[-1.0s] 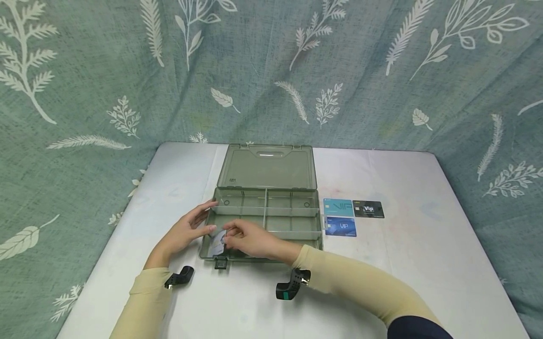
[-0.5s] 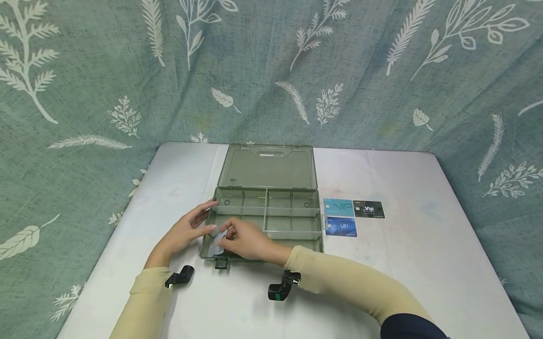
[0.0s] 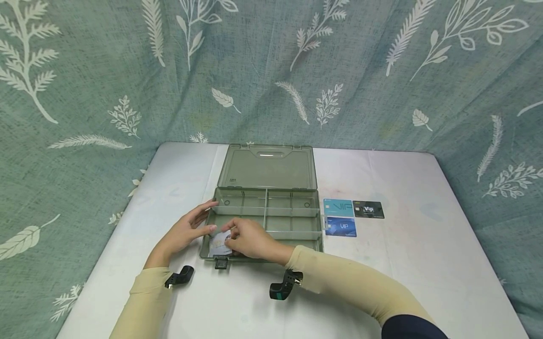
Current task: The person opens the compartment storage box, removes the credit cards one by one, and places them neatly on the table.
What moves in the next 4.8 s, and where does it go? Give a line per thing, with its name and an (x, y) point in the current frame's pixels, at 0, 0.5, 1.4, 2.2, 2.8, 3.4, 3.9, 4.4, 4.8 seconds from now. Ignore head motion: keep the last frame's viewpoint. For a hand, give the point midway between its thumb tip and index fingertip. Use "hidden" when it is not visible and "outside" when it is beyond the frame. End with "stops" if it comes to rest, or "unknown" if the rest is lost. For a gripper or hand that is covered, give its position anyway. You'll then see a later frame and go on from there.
white VIP card: (221, 243) (226, 243) (235, 239) (252, 235) (266, 231) (281, 231) (292, 229) (310, 227) (319, 227)
right hand: (215, 236) (221, 235) (232, 230) (250, 227) (264, 224) (278, 222) (291, 221) (307, 220) (317, 219)

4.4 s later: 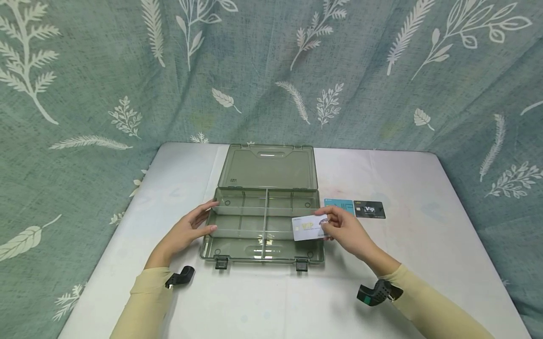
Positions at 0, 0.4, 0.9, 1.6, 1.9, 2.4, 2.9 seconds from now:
white VIP card: (311, 227) (320, 228) (335, 226) (358, 225) (368, 225) (374, 228) (373, 229)
right hand: (308, 220) (317, 219) (333, 218) (356, 216) (365, 217) (370, 221) (365, 223)

